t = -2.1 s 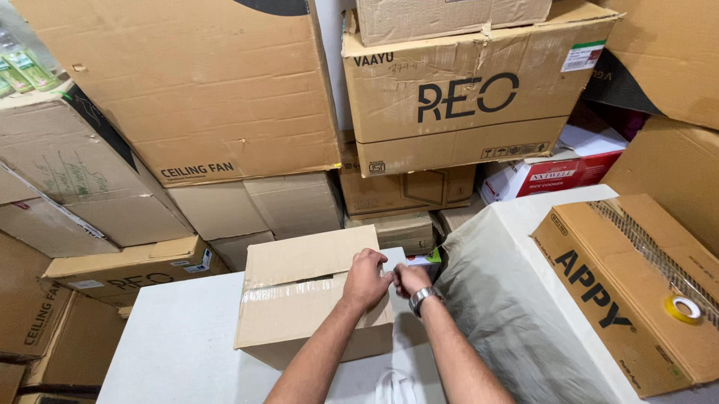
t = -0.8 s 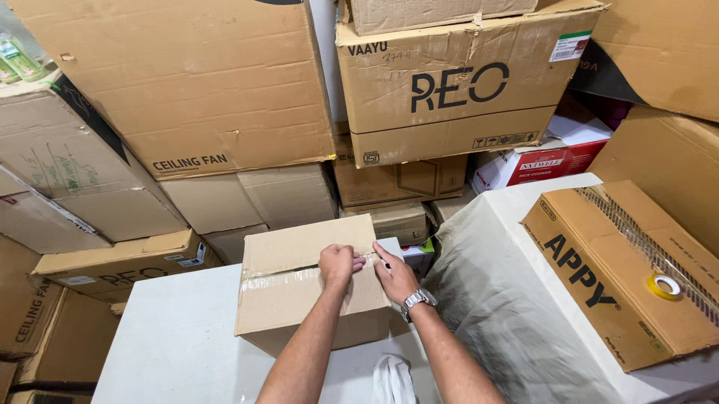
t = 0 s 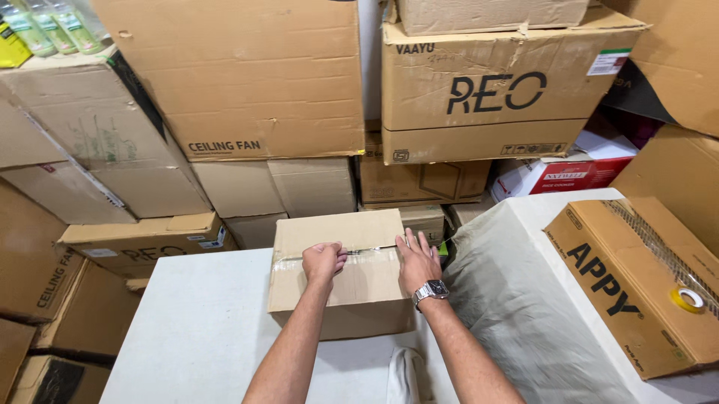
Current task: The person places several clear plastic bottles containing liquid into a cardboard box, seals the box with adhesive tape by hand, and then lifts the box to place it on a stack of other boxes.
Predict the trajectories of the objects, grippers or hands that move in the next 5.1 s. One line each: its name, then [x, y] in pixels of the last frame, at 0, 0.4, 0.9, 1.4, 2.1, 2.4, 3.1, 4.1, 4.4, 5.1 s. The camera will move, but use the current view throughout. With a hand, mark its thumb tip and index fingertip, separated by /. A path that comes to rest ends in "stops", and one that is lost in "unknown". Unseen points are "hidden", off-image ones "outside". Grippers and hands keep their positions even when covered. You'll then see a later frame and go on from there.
plain brown cardboard box: [340, 269] [338, 269] [328, 273] [323, 275] [320, 278] [323, 278] [322, 275] [332, 276] [335, 278] [334, 293]
strip of clear adhesive tape: [320, 254] [293, 252] [248, 251] [214, 263] [185, 279] [173, 289] [256, 270] [258, 269] [255, 280] hidden
left hand: [339, 245]/[341, 246] [291, 247]/[293, 250] [218, 248]/[219, 250] [161, 261]/[166, 264] [85, 291]/[78, 299] [110, 283]/[104, 285] [248, 257]/[249, 263] [253, 257]/[250, 258] [246, 273]/[254, 272] [282, 321]/[287, 294]
right hand: [403, 262]/[397, 238] [386, 262]/[387, 241] [382, 265]/[382, 243] [381, 267]/[380, 246] [380, 271]/[378, 248] [382, 270]/[381, 247] [382, 269]/[381, 248] [399, 257]/[400, 255] [402, 256]/[402, 255] [394, 315]/[392, 290]

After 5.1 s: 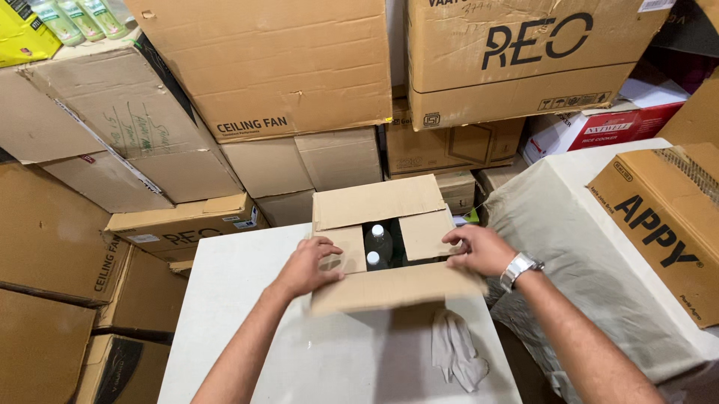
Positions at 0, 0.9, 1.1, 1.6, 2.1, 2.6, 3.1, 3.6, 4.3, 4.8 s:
left hand: [340, 277]/[341, 253] [336, 238]/[321, 226] [327, 212]/[318, 214] [309, 174]/[311, 167] [330, 178]/[329, 185] [344, 193]/[324, 178] [364, 226]/[334, 203] [281, 218]/[276, 192] [315, 242]/[310, 240] [307, 241]/[298, 239]
right hand: [451, 265]/[447, 242] [438, 226]/[441, 215] [438, 199]/[440, 203] [429, 157]/[422, 156] [417, 170]/[414, 171] [405, 187]/[413, 167] [395, 230]/[400, 196] [471, 197]/[462, 164] [445, 229]/[444, 227] [449, 218]/[452, 220]

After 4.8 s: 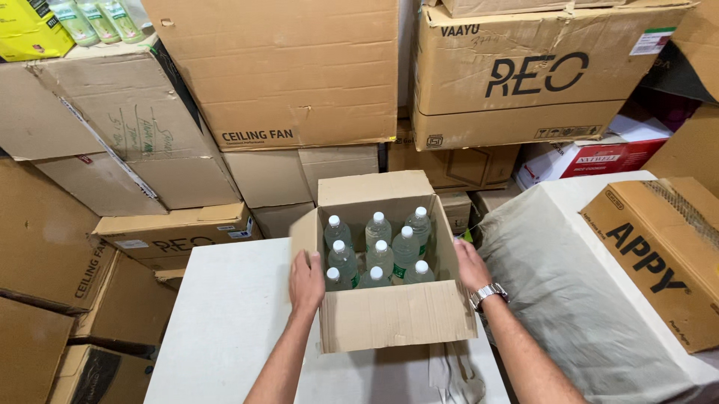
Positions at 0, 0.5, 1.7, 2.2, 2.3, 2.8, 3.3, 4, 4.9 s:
clear bottle with green label: [420, 275] [420, 275] [407, 244] [377, 222] [358, 218] [201, 249] [181, 253] [200, 251] [192, 244]
left hand: [316, 252]/[305, 250] [406, 242]/[406, 246] [423, 251]/[410, 213] [394, 234]/[374, 183] [373, 230]/[349, 180] [194, 258]/[171, 219] [167, 253]/[153, 228] [180, 252]/[168, 232] [156, 238]/[124, 222]
right hand: [454, 237]/[456, 239] [434, 257]/[428, 245] [400, 228]/[419, 199] [378, 247]/[382, 202] [354, 243]/[359, 199] [177, 277]/[186, 225] [153, 266]/[164, 232] [182, 262]/[188, 236] [176, 244]/[181, 220]

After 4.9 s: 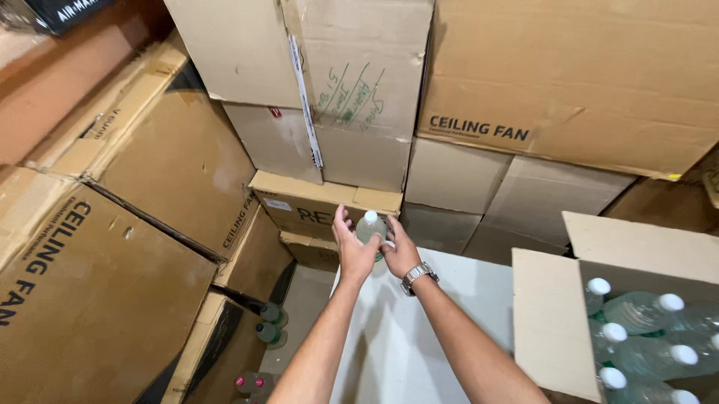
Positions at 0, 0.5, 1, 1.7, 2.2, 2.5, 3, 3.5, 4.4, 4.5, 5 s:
clear bottle with green label: [654, 395] [654, 395] [656, 397] [659, 400] [664, 394] outside outside [492, 297] [364, 276] [365, 274] [370, 271]
left hand: [377, 239]/[341, 206] [508, 268]/[486, 224] outside/[702, 343] outside outside outside outside [537, 283]/[512, 245] [368, 263]/[362, 246] [367, 261]/[363, 245] [374, 270]/[365, 246]
right hand: [382, 245]/[388, 215] [510, 259]/[524, 216] outside outside/[662, 395] outside outside outside [521, 343]/[540, 256] [360, 282]/[366, 246] [359, 280]/[367, 243] [373, 288]/[381, 243]

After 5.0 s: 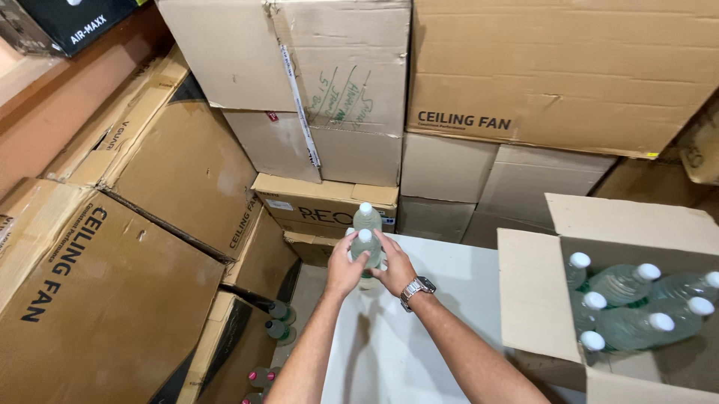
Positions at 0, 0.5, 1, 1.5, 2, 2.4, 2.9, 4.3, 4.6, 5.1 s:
clear bottle with green label: [592, 346] [592, 346] [597, 346] [601, 346] [616, 350] [678, 362] outside [354, 288] [352, 293] [359, 293]
left hand: [368, 253]/[359, 231] [473, 257]/[466, 228] [640, 300]/[629, 278] [590, 347]/[592, 339] [645, 364]/[631, 351] outside/[685, 340] outside [347, 291]/[339, 267] [345, 290]/[339, 268] [355, 294]/[346, 273]
right hand: [368, 268]/[373, 227] [472, 262]/[481, 217] [662, 317]/[669, 276] [624, 354]/[599, 336] [608, 358]/[602, 339] [677, 397]/[669, 333] outside/[718, 286] [357, 303]/[354, 257] [354, 305]/[353, 264] [363, 309]/[359, 267]

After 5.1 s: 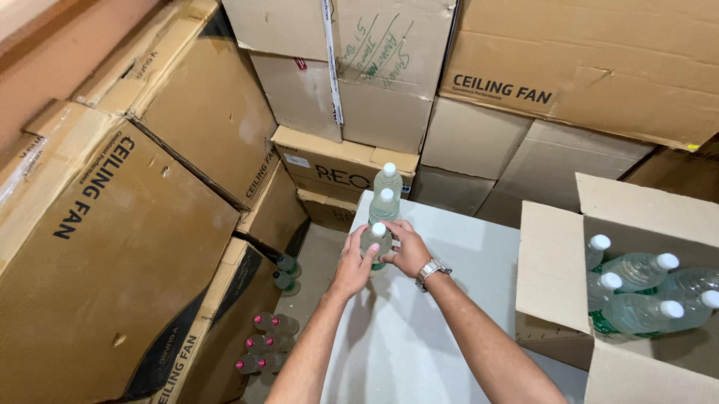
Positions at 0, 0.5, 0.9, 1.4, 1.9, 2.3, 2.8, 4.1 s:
clear bottle with green label: [640, 314] [640, 314] [640, 314] [640, 314] [641, 317] [646, 324] outside [384, 294]
left hand: [376, 245]/[368, 226] [407, 246]/[398, 213] [598, 270]/[592, 229] [714, 307]/[704, 285] [691, 346]/[674, 295] [667, 338]/[661, 301] outside [380, 288]/[378, 253]
right hand: [381, 261]/[380, 221] [413, 251]/[416, 215] [594, 270]/[613, 225] [708, 309]/outside [635, 327]/[648, 288] [658, 332]/[658, 295] outside [378, 293]/[382, 260]

